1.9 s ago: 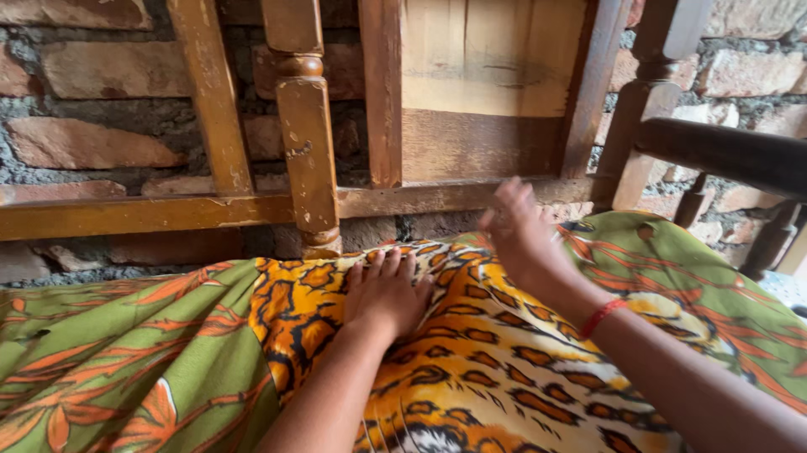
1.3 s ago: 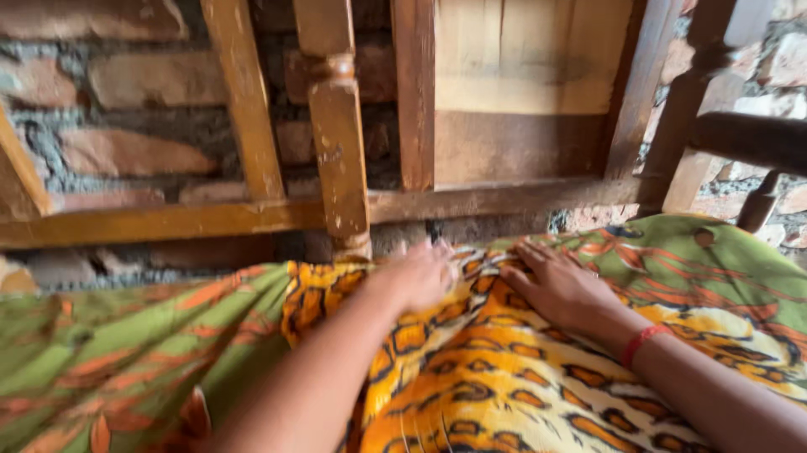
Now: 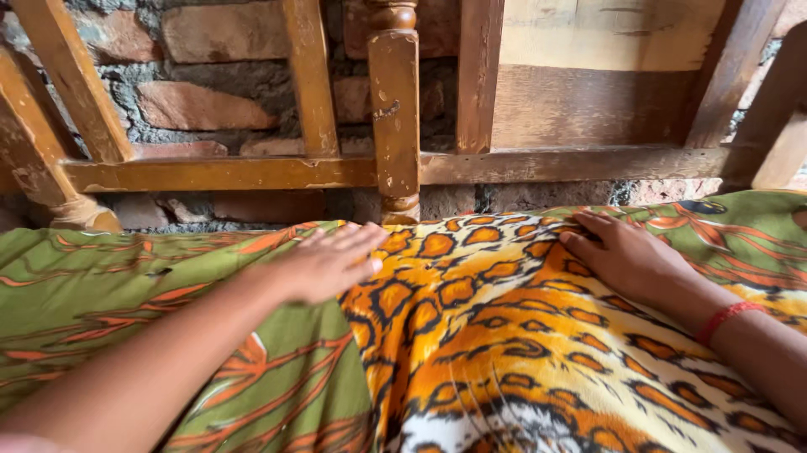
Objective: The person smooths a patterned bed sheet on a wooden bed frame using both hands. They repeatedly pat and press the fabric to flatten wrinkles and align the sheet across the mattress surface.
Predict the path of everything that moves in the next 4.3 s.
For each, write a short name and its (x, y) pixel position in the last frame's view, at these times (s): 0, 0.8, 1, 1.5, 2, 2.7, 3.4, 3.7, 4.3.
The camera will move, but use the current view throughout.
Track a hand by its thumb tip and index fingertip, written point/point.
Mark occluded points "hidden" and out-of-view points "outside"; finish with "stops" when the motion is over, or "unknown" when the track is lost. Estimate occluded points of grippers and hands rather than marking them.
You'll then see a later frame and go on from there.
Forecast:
green tiger-print bed sheet: (391, 342) (397, 335) (398, 335) (403, 330) (407, 335) (398, 335) (390, 334) (382, 338) (376, 339)
left hand: (379, 265)/(382, 227) (377, 254)/(371, 230) (380, 254)/(371, 228) (381, 249)/(368, 224) (387, 252)/(372, 226) (386, 256)/(369, 228) (387, 238)/(378, 204) (372, 248)/(378, 206) (327, 281)/(342, 250)
right hand: (564, 236)/(577, 212) (431, 159)/(420, 142) (431, 247)/(445, 232) (481, 231)/(484, 214) (459, 239)/(464, 209) (419, 215)/(439, 174) (393, 250)/(398, 232) (394, 258)/(399, 240) (394, 260)/(401, 239)

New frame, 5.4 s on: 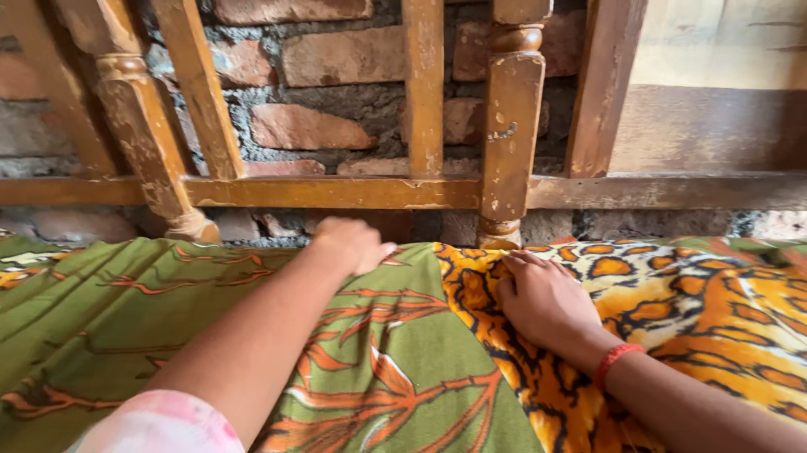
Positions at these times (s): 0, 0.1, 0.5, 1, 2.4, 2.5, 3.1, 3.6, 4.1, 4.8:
green tiger-print bed sheet: (485, 365) (482, 364) (483, 361) (489, 361) (487, 366) (491, 358) (489, 365) (493, 375) (491, 380) (484, 412)
left hand: (394, 249)/(367, 251) (427, 229)/(422, 211) (406, 254)/(399, 233) (420, 265)/(413, 226) (436, 286)/(419, 257) (427, 284)/(409, 256) (418, 282)/(403, 252) (409, 290)/(404, 256) (409, 283)/(403, 252) (410, 297)/(382, 240)
right hand: (503, 278)/(506, 256) (505, 278)/(508, 259) (505, 275)/(507, 256) (504, 280)/(508, 257) (505, 284)/(507, 263) (513, 280)/(516, 252) (504, 245)/(544, 194) (465, 331)/(467, 337) (454, 320)/(483, 300) (478, 335)/(475, 310)

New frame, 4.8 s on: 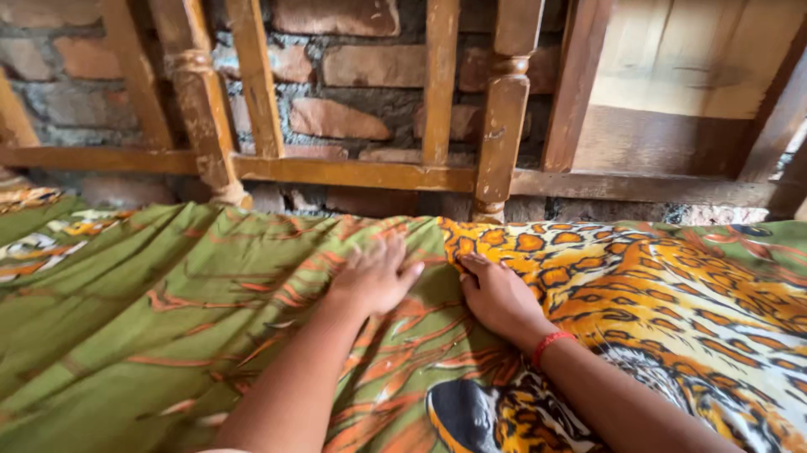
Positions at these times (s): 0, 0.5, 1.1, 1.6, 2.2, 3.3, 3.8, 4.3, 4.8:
left hand: (420, 247)/(398, 208) (400, 274)/(389, 245) (387, 269)/(372, 244) (382, 266)/(372, 244) (380, 257)/(366, 232) (359, 290)/(348, 261) stops
right hand: (466, 277)/(464, 262) (447, 280)/(449, 272) (428, 308)/(435, 267) (406, 304)/(437, 264) (435, 303)/(446, 263) (401, 297)/(406, 281) (402, 256)/(417, 216) (390, 321)/(377, 289) (435, 258)/(455, 216)

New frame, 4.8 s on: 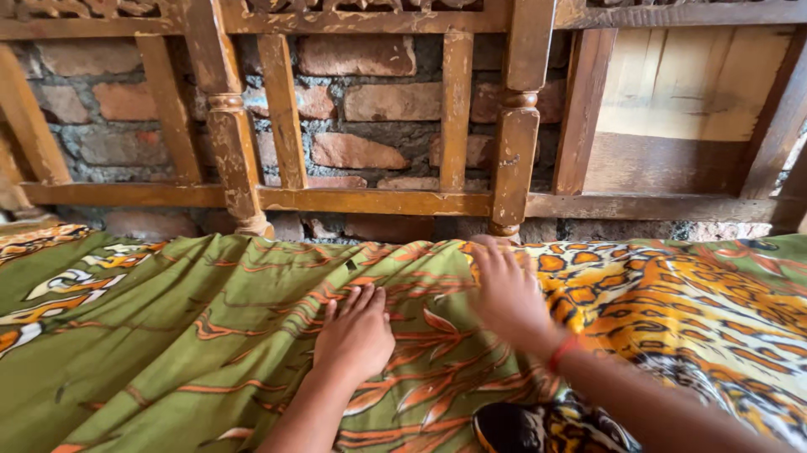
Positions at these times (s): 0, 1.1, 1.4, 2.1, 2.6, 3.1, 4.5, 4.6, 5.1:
left hand: (383, 316)/(376, 289) (372, 300)/(369, 244) (398, 316)/(395, 286) (385, 311)/(393, 288) (478, 271)/(469, 234) (471, 306)/(467, 282) (463, 304)/(456, 277) (461, 301)/(453, 276) (457, 308)/(454, 282)
right hand: (459, 283)/(476, 241) (420, 349)/(414, 305) (439, 281)/(445, 249) (435, 357)/(423, 330) (487, 389)/(465, 348) (505, 300)/(504, 265) (484, 316)/(489, 282) (489, 297)/(506, 263) (486, 305)/(501, 291)

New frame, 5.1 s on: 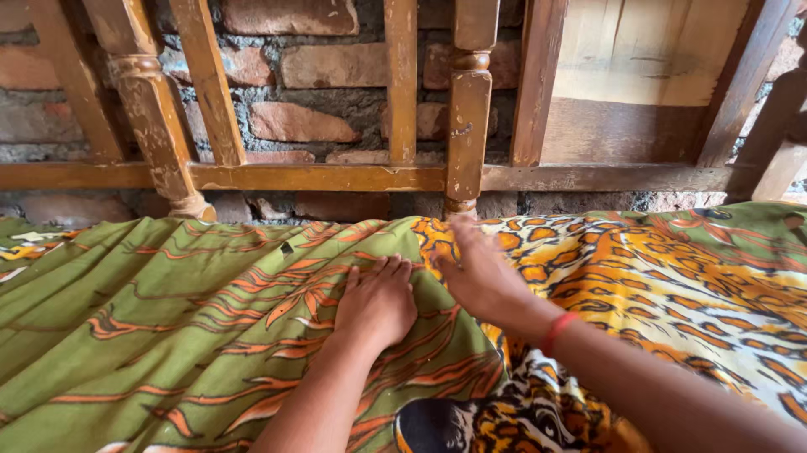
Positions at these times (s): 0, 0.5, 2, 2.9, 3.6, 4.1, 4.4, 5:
green tiger-print bed sheet: (439, 340) (448, 350) (428, 337) (443, 335) (446, 335) (442, 331) (450, 331) (457, 324)
left hand: (404, 290)/(403, 263) (394, 278)/(393, 258) (363, 274)/(319, 246) (359, 277)/(357, 264) (367, 292)/(356, 268) (366, 294)/(350, 266) (447, 266)/(423, 219) (439, 283)/(415, 250)
right hand: (435, 286)/(454, 269) (426, 297)/(441, 259) (426, 288)/(426, 266) (377, 315)/(400, 268) (383, 294)/(388, 262) (433, 312)/(454, 263) (442, 350)/(446, 294) (502, 283)/(538, 243)

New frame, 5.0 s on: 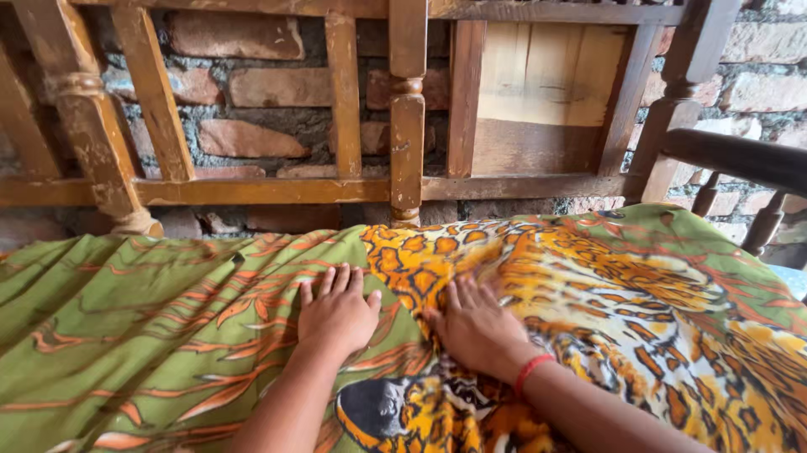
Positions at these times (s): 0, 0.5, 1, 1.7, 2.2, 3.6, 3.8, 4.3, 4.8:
green tiger-print bed sheet: (391, 330) (392, 339) (392, 341) (400, 331) (418, 341) (427, 350) (430, 345) (434, 349) (436, 339)
left hand: (374, 293)/(354, 266) (375, 301)/(353, 272) (376, 302)/(356, 274) (468, 299)/(456, 273) (462, 301)/(452, 274) (461, 304)/(449, 276) (472, 301)/(453, 270) stops
right hand: (425, 288)/(454, 251) (424, 299)/(427, 286) (408, 325)/(434, 293) (474, 282)/(476, 249) (491, 299)/(528, 254) (527, 310)/(551, 277) (520, 313)/(540, 281) (550, 269)/(567, 214) (522, 321)/(521, 298)

